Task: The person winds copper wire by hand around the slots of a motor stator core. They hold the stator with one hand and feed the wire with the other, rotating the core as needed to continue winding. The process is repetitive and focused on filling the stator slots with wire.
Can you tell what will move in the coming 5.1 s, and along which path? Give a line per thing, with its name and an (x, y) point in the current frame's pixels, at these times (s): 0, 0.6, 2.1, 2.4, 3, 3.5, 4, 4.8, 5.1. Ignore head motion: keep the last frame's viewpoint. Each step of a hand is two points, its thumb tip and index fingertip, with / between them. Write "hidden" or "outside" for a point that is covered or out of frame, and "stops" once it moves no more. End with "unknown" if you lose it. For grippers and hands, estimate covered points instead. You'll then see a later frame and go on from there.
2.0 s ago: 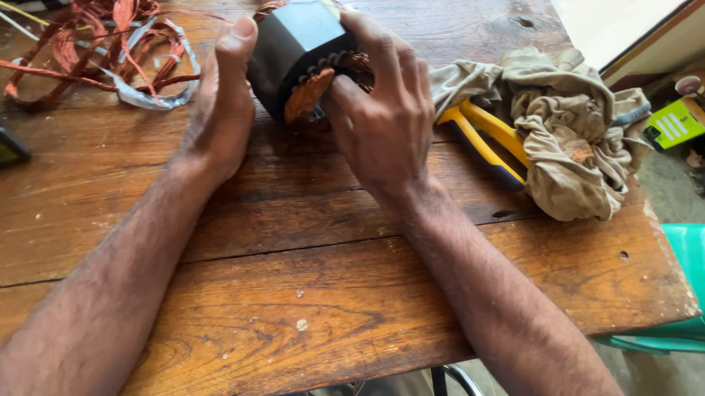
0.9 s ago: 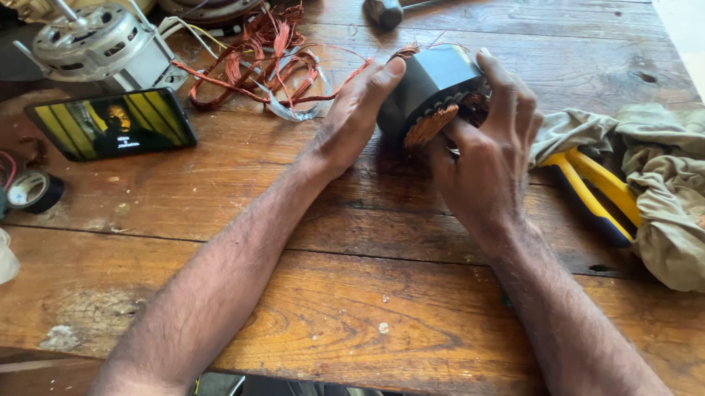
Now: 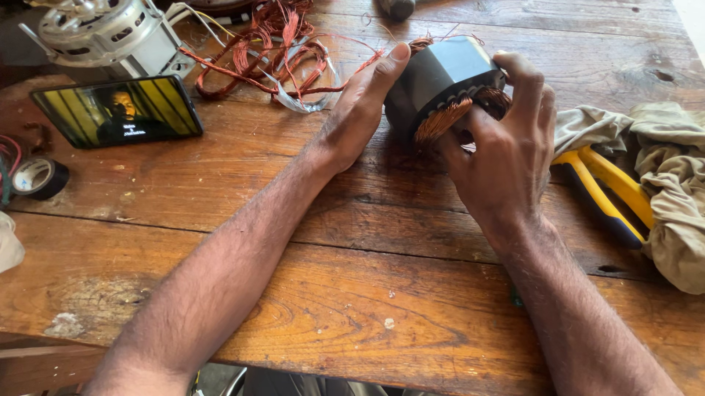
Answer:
dark motor stator with copper windings: (445, 89) (448, 90) (460, 87) stops
left hand: (396, 54)/(426, 66) (393, 57)/(399, 52) (410, 43)/(429, 62) (408, 45)/(429, 65) (464, 118)/(428, 30) (465, 113)/(432, 38) (459, 114)/(424, 45) (464, 115)/(431, 50) (460, 117)/(427, 54)
right hand: (443, 128)/(467, 115) (455, 124)/(478, 138) (474, 172)/(484, 142) (473, 171)/(478, 152) (471, 184)/(471, 164) (472, 173)/(472, 156) (463, 175)/(456, 164) (468, 157)/(491, 145) (471, 149)/(488, 135)

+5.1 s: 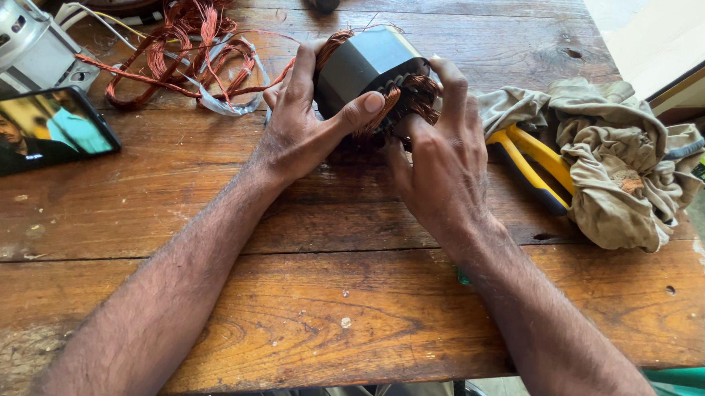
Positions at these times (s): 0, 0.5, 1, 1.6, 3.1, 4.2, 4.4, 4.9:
dark motor stator with copper windings: (373, 80) (368, 82) (362, 83) (365, 83) (405, 95) (424, 114) (421, 115) (408, 105)
left hand: (377, 111)/(342, 47) (365, 112)/(331, 45) (358, 112)/(327, 45) (367, 108)/(339, 48) (398, 115)/(369, 64) (419, 127)/(383, 81) (416, 124)/(376, 81) (406, 122)/(383, 88)
right hand: (399, 141)/(413, 126) (387, 146)/(404, 124) (398, 167)/(411, 135) (389, 138)/(408, 77) (459, 113)/(474, 97) (465, 119)/(473, 101) (463, 120)/(472, 104) (422, 157)/(448, 154)

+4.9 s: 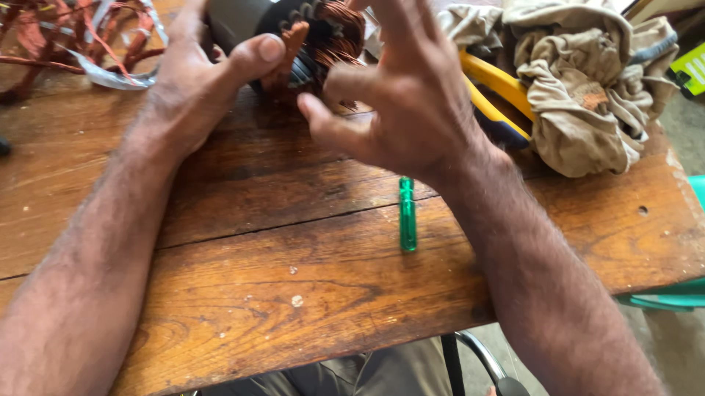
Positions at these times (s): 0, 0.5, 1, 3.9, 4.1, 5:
dark motor stator with copper windings: (284, 33) (260, 21) (257, 13) (242, 18) (238, 15) (243, 7)
left hand: (273, 56)/(262, 18) (250, 52)/(250, 10) (244, 54)/outside (224, 56)/outside (231, 49)/outside (239, 43)/outside
right hand: (319, 101)/(352, 93) (313, 86)/(325, 85) (305, 78)/(324, 65) outside (372, 10)/outside (296, 86)/(316, 72)

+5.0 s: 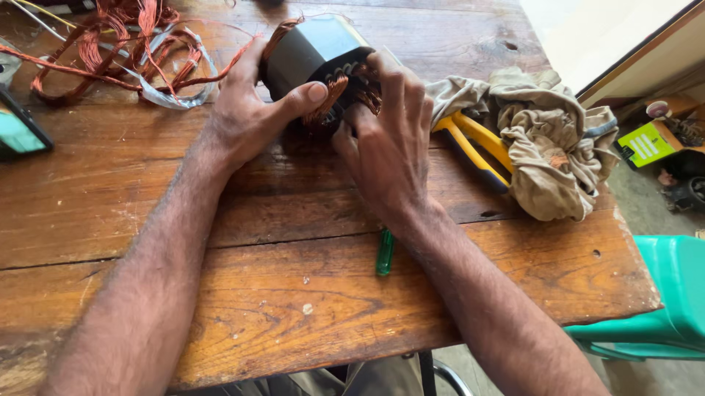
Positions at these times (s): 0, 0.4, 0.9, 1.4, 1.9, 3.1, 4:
dark motor stator with copper windings: (318, 68) (325, 61) (327, 62) (329, 63) (331, 63) (339, 79) (336, 79)
left hand: (324, 95)/(296, 34) (329, 85)/(300, 26) (330, 89)/(304, 42) (331, 92)/(311, 41) (333, 92)/(313, 44) (303, 33)/(305, 49) (290, 33)/(299, 50)
right hand: (343, 126)/(359, 118) (348, 121)/(364, 107) (351, 124)/(363, 110) (351, 128)/(350, 102) (354, 131)/(357, 110) (360, 123)/(371, 114) (355, 126)/(365, 110)

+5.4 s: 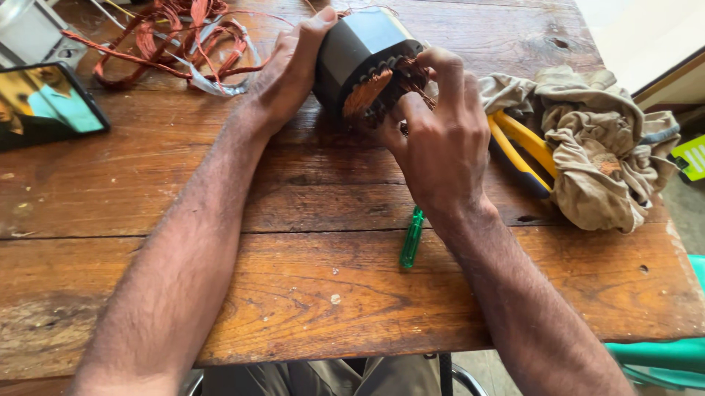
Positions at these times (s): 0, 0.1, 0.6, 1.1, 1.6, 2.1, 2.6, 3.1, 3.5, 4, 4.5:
dark motor stator with copper windings: (369, 66) (370, 66) (369, 64) (369, 65) (361, 66) (355, 66) (359, 67) (355, 67) (360, 67) (359, 65) (354, 64)
left hand: (323, 9)/(350, 46) (324, 11)/(351, 48) (322, 10)/(340, 45) (327, 13)/(349, 43) (310, 16)/(343, 26) (309, 14)/(335, 47) (312, 13)/(346, 19) (307, 19)/(340, 36) (318, 16)/(345, 29) (333, 21)/(357, 19) (335, 14)/(359, 30)
right hand: (389, 111)/(407, 106) (398, 111)/(410, 111) (401, 108)/(416, 65) (403, 89)/(425, 34) (381, 102)/(420, 27) (390, 116)/(391, 26) (406, 91)/(400, 21) (387, 91)/(401, 26) (384, 104)/(411, 25) (388, 107)/(410, 28) (377, 87)/(394, 26)

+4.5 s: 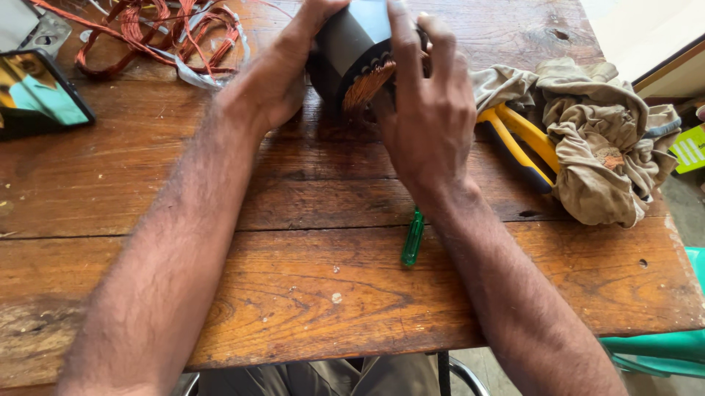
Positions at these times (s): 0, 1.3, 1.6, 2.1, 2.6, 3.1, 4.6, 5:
dark motor stator with copper windings: (359, 53) (364, 53) (371, 57) (372, 57) (375, 56) (364, 95) (343, 97) (348, 95)
left hand: outside/(362, 17) (336, 8)/(334, 11) outside/(362, 10) outside outside/(377, 22) (353, 45)/(355, 55) (332, 41)/(360, 62) (335, 42)/(359, 59)
right hand: (382, 78)/(404, 12) (388, 90)/(418, 6) (401, 101)/(426, 11) (411, 100)/(430, 14) (404, 92)/(428, 9) (401, 121)/(423, 48) (368, 118)/(392, 37) (382, 114)/(418, 59)

